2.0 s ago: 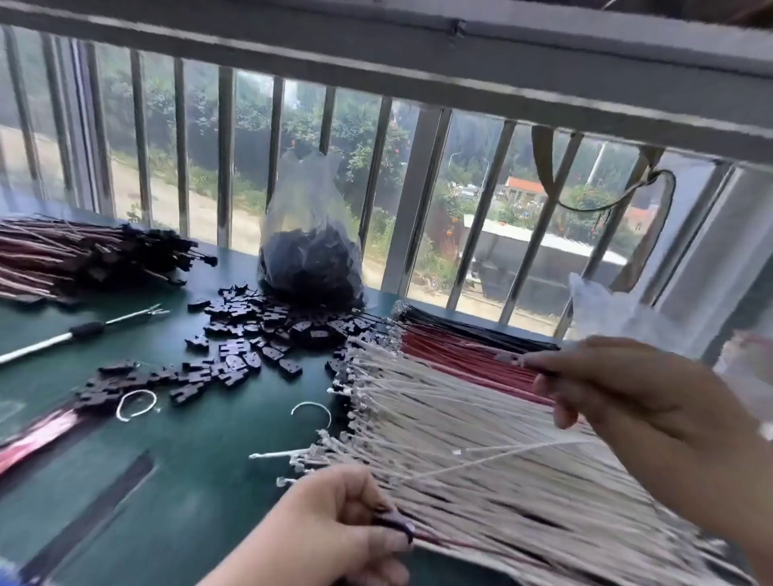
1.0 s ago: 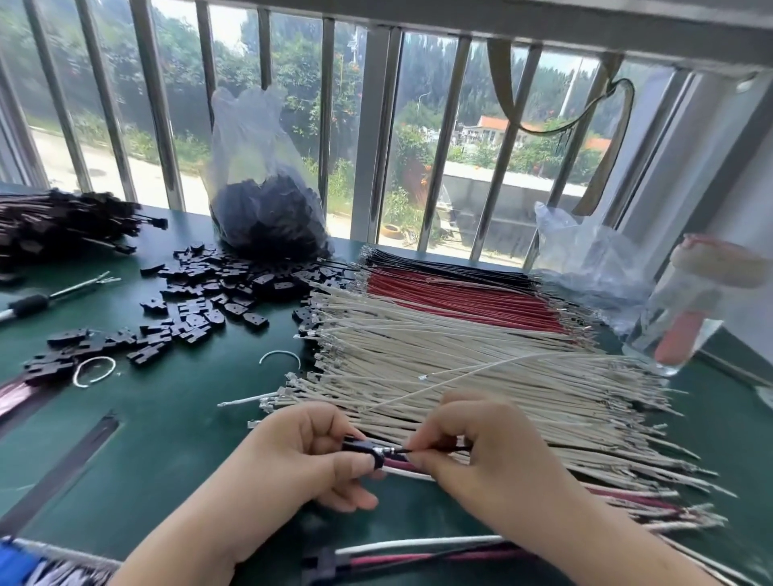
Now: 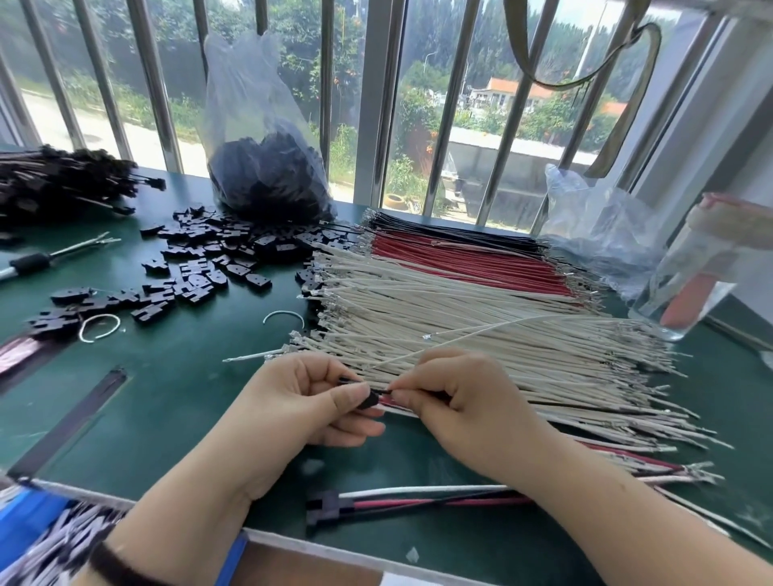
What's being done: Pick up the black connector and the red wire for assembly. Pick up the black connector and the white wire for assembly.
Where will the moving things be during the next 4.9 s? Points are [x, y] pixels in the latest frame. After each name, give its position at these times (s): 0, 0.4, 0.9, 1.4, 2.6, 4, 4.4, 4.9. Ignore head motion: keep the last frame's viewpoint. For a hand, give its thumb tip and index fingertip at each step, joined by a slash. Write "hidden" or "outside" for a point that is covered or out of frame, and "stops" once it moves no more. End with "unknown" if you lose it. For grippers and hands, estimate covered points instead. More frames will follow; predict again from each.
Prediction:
black connector with red and white wires: [366, 398] [310, 361] [305, 488] [332, 475] hidden [333, 497] stops
black wire: [519, 420] [471, 379] [470, 495] [515, 501] hidden hidden [434, 494] [434, 494]
black connector: hidden hidden hidden hidden hidden [275, 373] [296, 387] [295, 383]
white wire: hidden hidden hidden hidden hidden [432, 377] [442, 385] [444, 387]
left hand: [367, 393]/[367, 399] [308, 356]/[322, 370] [347, 486]/[372, 471] [346, 416]/[347, 382] [248, 267]/[255, 245] [300, 398]/[302, 347] [322, 432]/[309, 373] [297, 387]/[306, 371]
right hand: [392, 391]/[380, 398] [504, 379]/[496, 403] [507, 491]/[475, 460] [399, 518]/[409, 444] [237, 437]/[252, 439] [332, 375]/[304, 372] [335, 387]/[324, 375] [337, 401]/[332, 392]

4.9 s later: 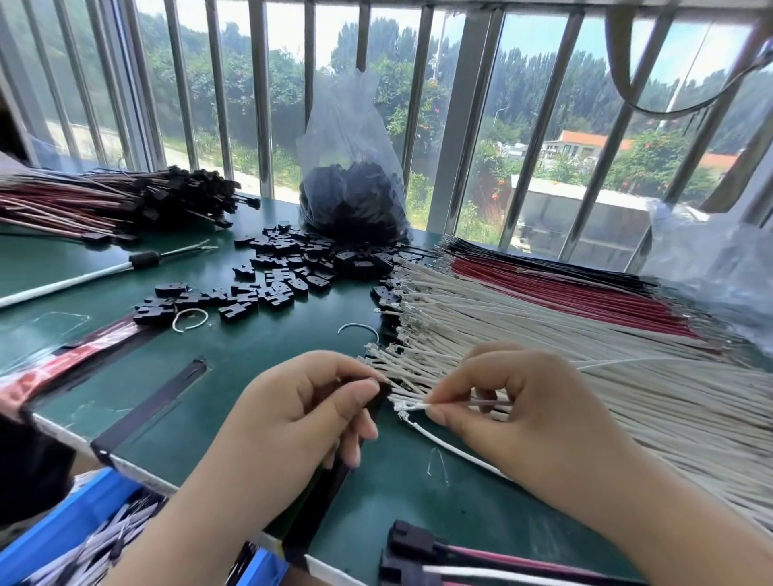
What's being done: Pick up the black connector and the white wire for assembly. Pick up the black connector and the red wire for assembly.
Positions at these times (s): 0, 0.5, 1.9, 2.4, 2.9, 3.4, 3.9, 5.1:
black connector: [378, 391] [369, 393] [395, 410] hidden hidden hidden [426, 416] [435, 424]
white wire: [562, 420] [563, 421] [558, 460] hidden hidden hidden [607, 453] [615, 477]
red wire: hidden hidden hidden hidden hidden hidden [630, 367] [648, 427]
left hand: [381, 395]/[391, 379] [398, 428]/[400, 374] [404, 415]/[412, 403] unknown
right hand: [424, 419]/[417, 409] [427, 414]/[417, 400] [413, 428]/[415, 427] unknown

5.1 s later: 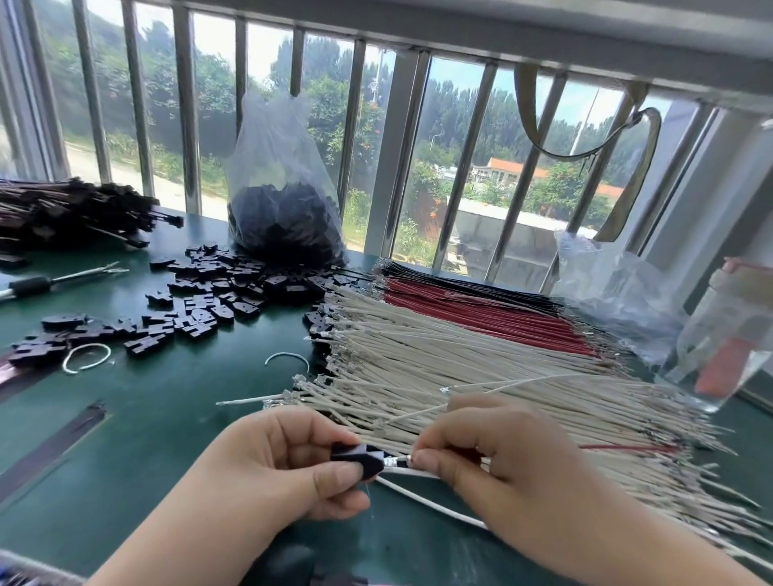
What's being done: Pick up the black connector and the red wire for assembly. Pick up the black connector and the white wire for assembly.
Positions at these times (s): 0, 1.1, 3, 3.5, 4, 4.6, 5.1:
white wire: [519, 498] [521, 529] [519, 516] hidden hidden hidden hidden
red wire: [543, 449] [556, 438] [537, 470] hidden hidden hidden hidden
left hand: [367, 506]/[366, 469] [387, 496]/[373, 473] [364, 472]/[373, 461] unknown
right hand: [411, 462]/[401, 449] [415, 465]/[415, 480] [406, 470]/[408, 470] unknown

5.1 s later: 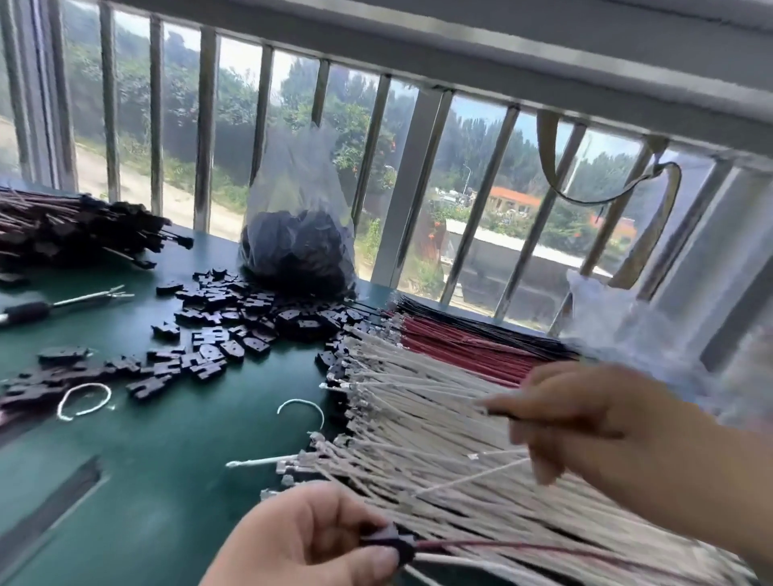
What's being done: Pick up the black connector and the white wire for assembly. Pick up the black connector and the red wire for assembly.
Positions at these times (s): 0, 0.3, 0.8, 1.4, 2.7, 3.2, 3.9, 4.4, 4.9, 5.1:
black connector: hidden [410, 585] outside outside [403, 568] hidden hidden outside stops
black connector: hidden hidden hidden hidden hidden hidden hidden [362, 573] outside [383, 577]

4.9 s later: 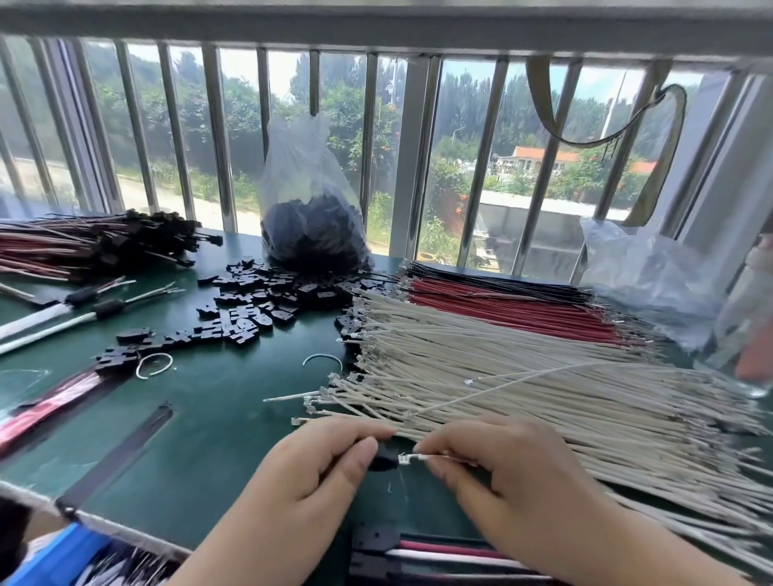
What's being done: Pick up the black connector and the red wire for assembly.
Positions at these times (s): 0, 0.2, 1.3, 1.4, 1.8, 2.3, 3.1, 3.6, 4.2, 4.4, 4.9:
black connector: [383, 458] [378, 453] [385, 475] [388, 474] [361, 443] [370, 443] [386, 466] [391, 466] [390, 436] [413, 448] [405, 449]
white wire: [556, 481] [557, 481] [556, 488] [552, 495] [557, 487] [556, 481] [552, 484] [551, 499] [561, 471] [577, 487] [506, 466]
left hand: [376, 439]/[405, 428] [390, 473]/[390, 441] [393, 492]/[408, 412] [388, 500]/[413, 442] [380, 453]/[378, 419] [380, 496]/[375, 446] [394, 526]/[384, 471] [401, 505]/[387, 462] [400, 458]/[391, 438] [415, 466]/[417, 454] [411, 497]/[416, 473]
right hand: [425, 469]/[410, 451] [424, 473]/[415, 454] [425, 482]/[418, 462] [416, 496]/[407, 473] [425, 472]/[418, 457] [422, 469]/[419, 464] [409, 472]/[414, 479] [405, 472]/[414, 477] [444, 449]/[443, 463] [457, 462]/[469, 480] [473, 454]/[463, 456]

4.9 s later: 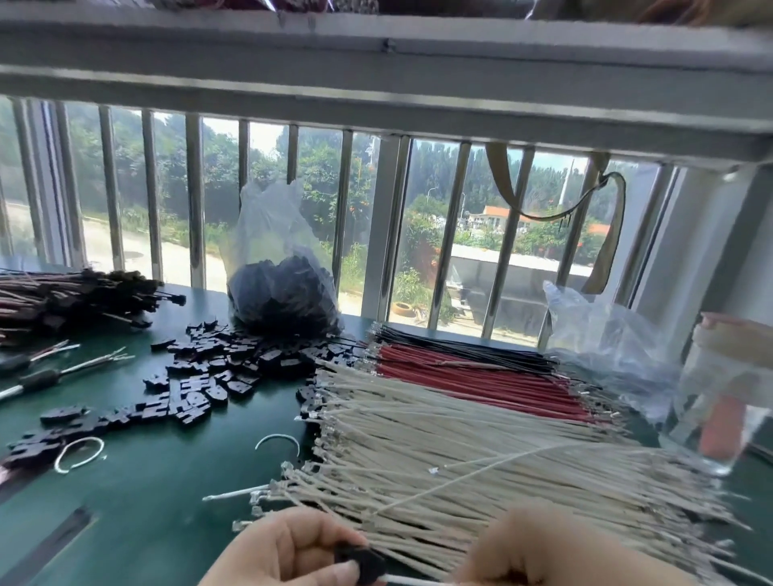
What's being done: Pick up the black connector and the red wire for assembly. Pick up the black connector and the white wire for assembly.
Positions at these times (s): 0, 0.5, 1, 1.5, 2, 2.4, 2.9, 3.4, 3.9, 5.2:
black connector: [360, 563] [351, 532] [352, 534] [352, 534] [348, 530] [341, 525] [353, 552] [348, 547] [355, 557] hidden
white wire: [471, 585] outside [513, 585] [486, 580] [475, 579] [483, 584] outside outside outside hidden
red wire: hidden hidden [502, 386] [490, 382] [490, 364] [510, 475] [559, 563] [548, 535] [546, 539] hidden
left hand: outside [347, 547]/[353, 533] [346, 543]/[357, 532] [348, 542]/[356, 530] [344, 534]/[348, 523] [343, 534]/[342, 521] [350, 563]/[350, 548] [347, 570]/[354, 549] [356, 575]/[357, 557] unknown
right hand: [434, 572]/[424, 574] [464, 374]/[458, 363] [460, 380]/[457, 393] [430, 380]/[427, 386] [450, 350]/[436, 349] [418, 465]/[417, 489] [403, 542]/[384, 548] [406, 537]/[388, 549] [402, 553]/[386, 569] unknown

